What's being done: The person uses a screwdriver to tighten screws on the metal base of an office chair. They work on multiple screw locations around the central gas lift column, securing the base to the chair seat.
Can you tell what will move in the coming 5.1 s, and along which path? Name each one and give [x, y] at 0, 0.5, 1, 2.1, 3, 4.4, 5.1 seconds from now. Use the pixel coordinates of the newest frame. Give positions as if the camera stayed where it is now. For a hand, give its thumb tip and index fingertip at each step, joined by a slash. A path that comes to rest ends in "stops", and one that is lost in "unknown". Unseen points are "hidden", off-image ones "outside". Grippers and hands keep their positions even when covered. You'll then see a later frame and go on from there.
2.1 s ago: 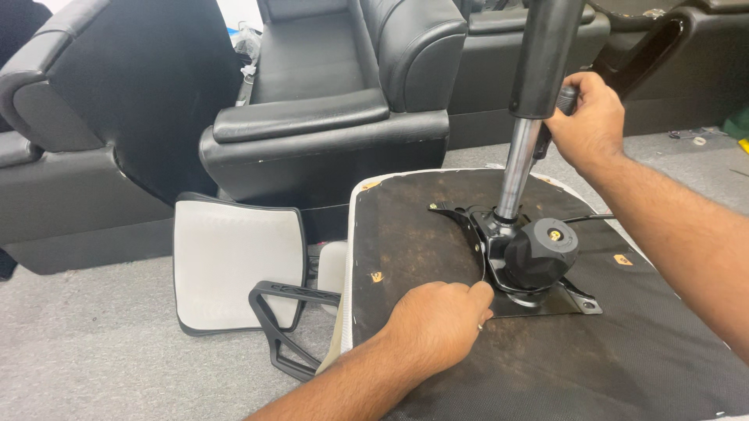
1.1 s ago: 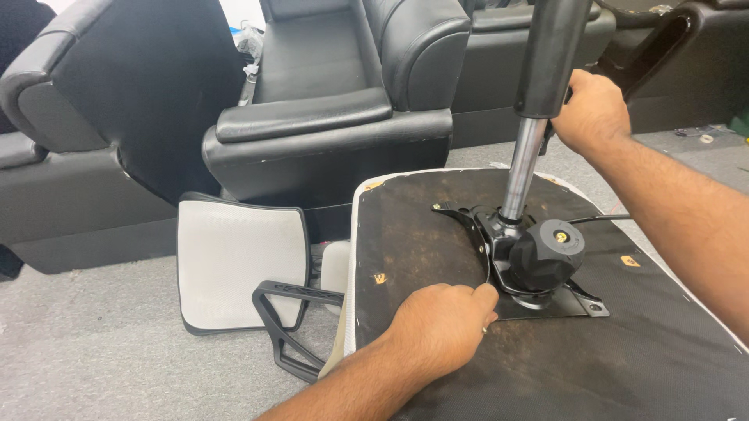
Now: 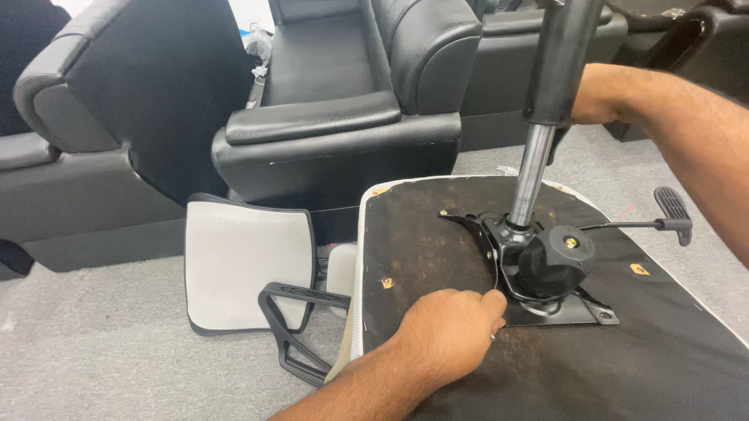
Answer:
right hand: [543, 111]/[545, 118] [543, 116]/[544, 116] [545, 116]/[548, 119] [553, 99]/[551, 94] [561, 93]/[569, 92] [550, 96]/[576, 90] [571, 86]/[576, 85]

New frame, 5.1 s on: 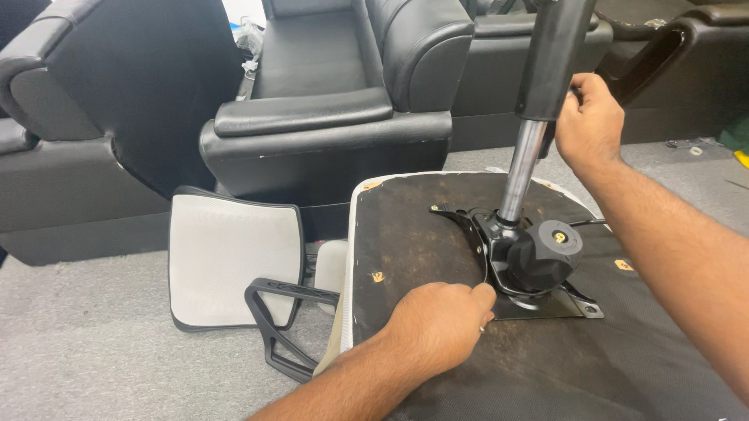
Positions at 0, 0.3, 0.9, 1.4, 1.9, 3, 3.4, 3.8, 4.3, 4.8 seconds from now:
small metal screw: [481, 329] [481, 329] [482, 330] [482, 330] [480, 329] [467, 328] stops
right hand: [560, 88]/[564, 86] [563, 89]/[576, 72] [561, 98]/[577, 100] [557, 93]/[573, 91] [564, 99]/[575, 92] [548, 98]/[554, 83] [544, 100]/[561, 88] [546, 104]/[562, 91] [552, 101]/[558, 85] [561, 98]/[572, 78]

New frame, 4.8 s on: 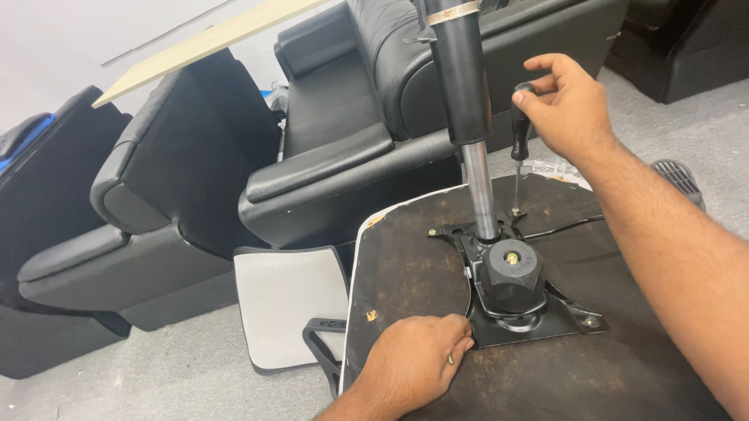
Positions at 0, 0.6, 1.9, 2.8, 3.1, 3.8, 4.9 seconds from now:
right hand: [520, 96]/[529, 71] [510, 103]/[518, 82] [513, 98]/[530, 83] [527, 96]/[535, 85] [516, 98]/[529, 81] [537, 87]/[531, 73] [533, 86]/[540, 58]

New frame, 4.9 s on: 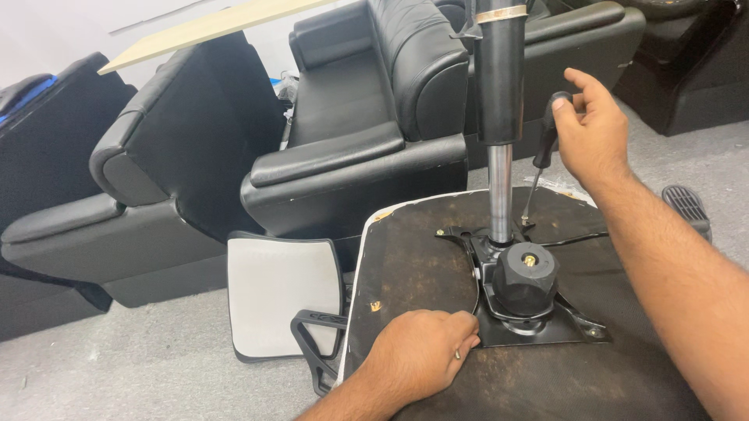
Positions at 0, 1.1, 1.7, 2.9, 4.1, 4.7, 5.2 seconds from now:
black-handled screwdriver: [543, 156] [542, 148] [589, 125] [529, 196] [520, 196] stops
right hand: [556, 101]/[565, 75] [550, 92]/[557, 81] [574, 91]/[602, 63] [524, 216]/[520, 200] [513, 216]/[510, 192] [515, 214]/[514, 198] [511, 219]/[519, 201]

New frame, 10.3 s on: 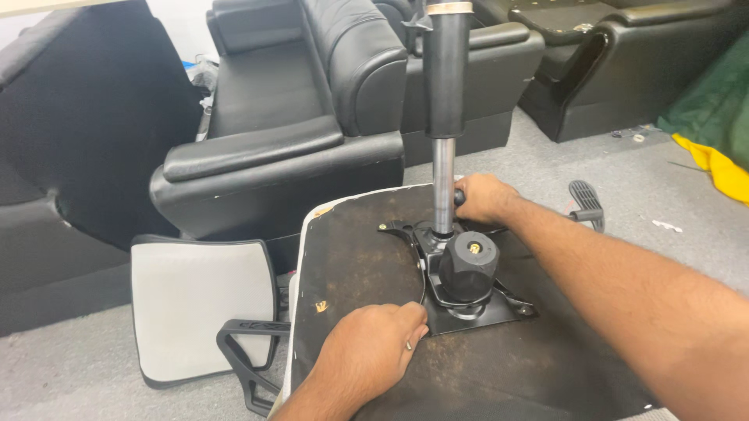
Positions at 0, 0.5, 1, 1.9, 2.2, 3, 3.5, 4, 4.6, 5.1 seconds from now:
black-handled screwdriver: [460, 195] [460, 194] [491, 193] [482, 318] [447, 309] [463, 255] [441, 230] [440, 234] [431, 239] [436, 243]
brass screw with washer: hidden hidden hidden [432, 298] [404, 313] [407, 293] [400, 298] [412, 311] hidden hidden
small metal screw: [408, 345] [406, 345] [408, 346] [395, 337] [391, 338] [399, 322] [394, 321] [401, 330] [401, 329] [407, 332]
left hand: [424, 330]/[414, 327] [420, 330]/[410, 328] [424, 330]/[415, 325] [413, 322]/[407, 295] [405, 320]/[400, 306] [401, 308]/[397, 312] [398, 312]/[396, 305] [407, 321]/[408, 311] [417, 324]/[408, 322] [419, 329]/[411, 319]
right hand: [460, 215]/[453, 205] [461, 212]/[462, 204] [447, 200]/[449, 188] [447, 315]/[456, 304] [412, 321]/[415, 301] [443, 205]/[425, 165] [420, 173]/[420, 134] [420, 180]/[428, 142] [397, 198]/[427, 159] [403, 196]/[433, 175]

